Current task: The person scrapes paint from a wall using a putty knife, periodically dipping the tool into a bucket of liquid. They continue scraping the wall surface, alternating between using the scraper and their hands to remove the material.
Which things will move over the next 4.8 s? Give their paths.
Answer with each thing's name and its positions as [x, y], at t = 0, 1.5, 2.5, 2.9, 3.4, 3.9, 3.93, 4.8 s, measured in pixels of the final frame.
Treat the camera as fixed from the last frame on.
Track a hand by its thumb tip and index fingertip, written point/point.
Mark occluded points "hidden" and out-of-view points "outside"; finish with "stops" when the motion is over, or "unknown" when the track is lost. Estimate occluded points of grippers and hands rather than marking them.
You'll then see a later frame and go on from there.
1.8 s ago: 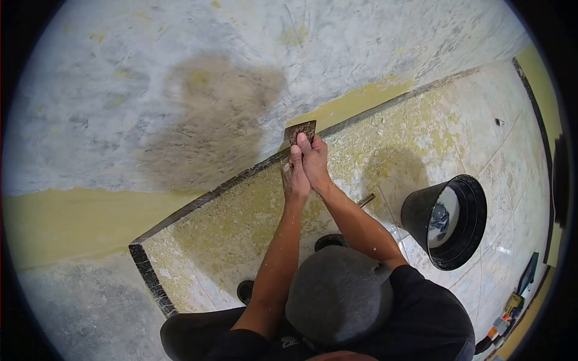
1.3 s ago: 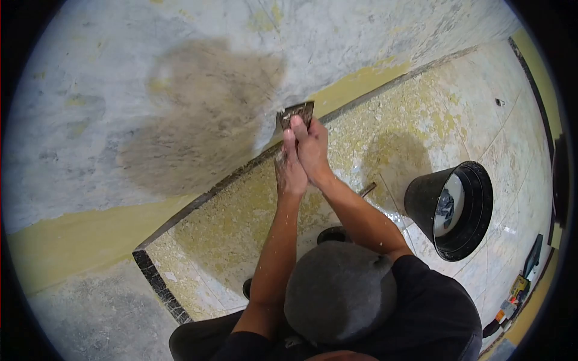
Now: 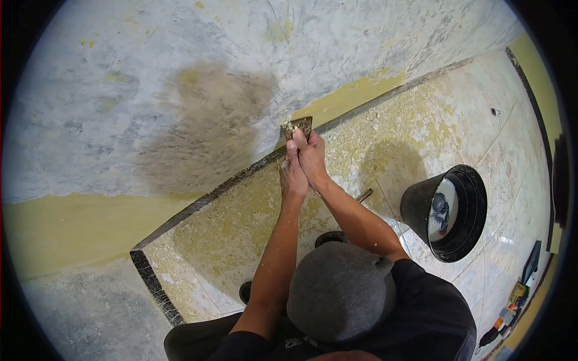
metal putty knife: [298, 127] [302, 130] [297, 126] [302, 130] [296, 138] [295, 143] [294, 145] [303, 130]
left hand: [289, 142]/[301, 148] [293, 147]/[309, 157] [287, 146]/[299, 151] [292, 141]/[296, 147] [287, 149]/[294, 159] [289, 156]/[298, 163] [288, 155]/[298, 165] [298, 143]/[296, 148]
right hand: [295, 132]/[291, 140] [301, 134]/[298, 144] [290, 130]/[287, 138] [298, 130]/[293, 138] [293, 140]/[290, 149] [293, 145]/[291, 153] [292, 145]/[290, 153] [300, 130]/[295, 140]

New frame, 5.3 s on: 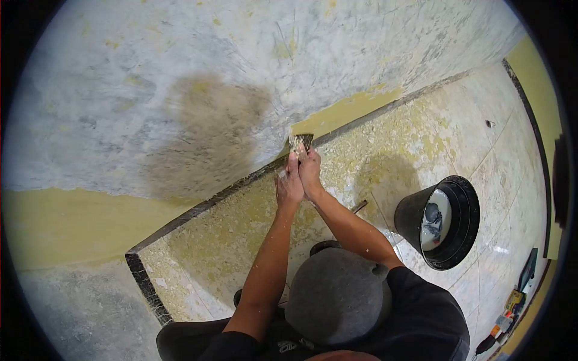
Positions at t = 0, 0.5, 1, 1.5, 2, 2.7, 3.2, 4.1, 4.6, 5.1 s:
metal putty knife: [302, 143] [303, 140] [305, 131] [301, 141] [303, 140] [299, 143] [305, 134] [301, 138] [304, 129] [317, 124]
left hand: [293, 152]/[297, 164] [294, 151]/[298, 165] [295, 146]/[300, 155] [294, 148]/[293, 165] [298, 154]/[299, 169] [293, 155]/[296, 166] [299, 153]/[299, 163] [295, 150]/[294, 169] [294, 139]/[292, 157] [307, 135]/[300, 155]
right hand: [299, 143]/[293, 151] [301, 143]/[295, 149] [302, 135]/[296, 141] [301, 140]/[294, 149] [304, 147]/[298, 154] [300, 144]/[293, 153] [305, 140]/[298, 148] [300, 145]/[293, 147] [303, 137]/[295, 138] [310, 135]/[303, 139]

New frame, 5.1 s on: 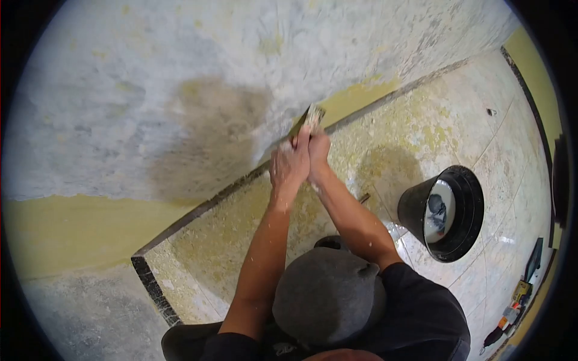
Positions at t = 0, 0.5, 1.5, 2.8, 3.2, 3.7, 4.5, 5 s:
metal putty knife: [313, 118] [291, 150] [290, 150] [292, 134] [278, 148] [284, 144] [281, 157] [282, 161]
left hand: [304, 130]/[299, 150] [283, 163]/[286, 174] [285, 161]/[290, 167] [281, 150]/[288, 155] [271, 162]/[286, 166] [275, 156]/[285, 158] [277, 171]/[294, 180] [276, 174]/[293, 180]
right hand: [307, 129]/[300, 135] [291, 153]/[284, 164] [292, 148]/[286, 162] [291, 135]/[284, 147] [276, 151]/[275, 163] [281, 144]/[279, 154] [279, 159]/[278, 165] [280, 162]/[279, 170]

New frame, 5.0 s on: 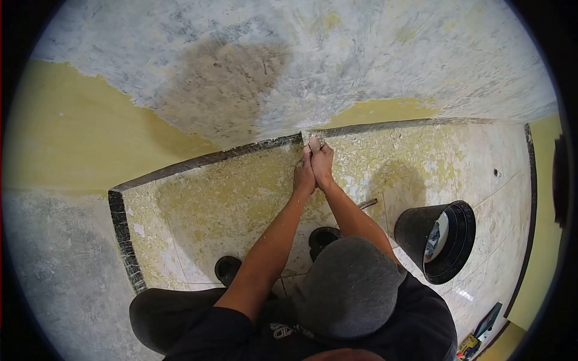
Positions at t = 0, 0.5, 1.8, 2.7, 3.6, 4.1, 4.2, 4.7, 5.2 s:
metal putty knife: [314, 139] [316, 136] [318, 135] [326, 133] [306, 138] stops
left hand: [306, 150]/[315, 161] [306, 147]/[322, 157] [312, 143]/[326, 156] [320, 142]/[334, 148] [302, 148]/[316, 160] [299, 146]/[314, 164] [299, 147]/[315, 165] [303, 145]/[313, 155] [300, 146]/[321, 161]
right hand: [313, 139]/[308, 146] [315, 137]/[313, 142] [315, 133]/[316, 141] [325, 132]/[323, 139] [309, 141]/[306, 141] stops

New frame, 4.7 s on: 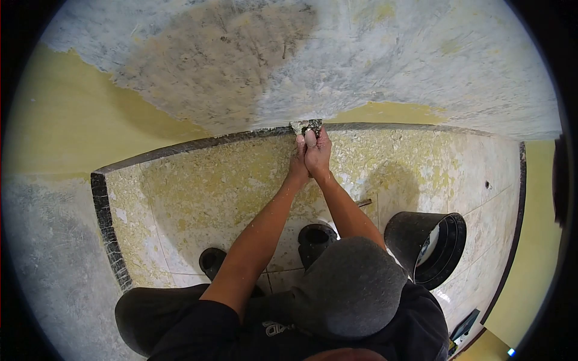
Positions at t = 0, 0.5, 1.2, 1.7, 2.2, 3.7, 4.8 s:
left hand: [303, 138]/[311, 148] [299, 139]/[318, 155] [298, 138]/[313, 144] [306, 137]/[328, 142] [310, 137]/[331, 141] [297, 137]/[314, 155] [296, 139]/[318, 144]

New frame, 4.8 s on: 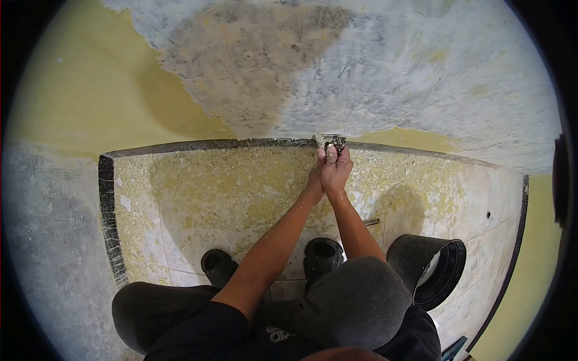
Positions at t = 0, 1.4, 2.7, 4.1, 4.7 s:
metal putty knife: [330, 143] [328, 142] [324, 144] [317, 144] [313, 142]
left hand: [319, 153]/[337, 160] [317, 151]/[334, 156] [311, 150]/[326, 170] [309, 152]/[328, 167] [305, 154]/[324, 162]
right hand: [332, 147]/[331, 145] [328, 146]/[327, 145] [324, 146]/[322, 143] [318, 146]/[318, 146] [315, 145]/[314, 144]

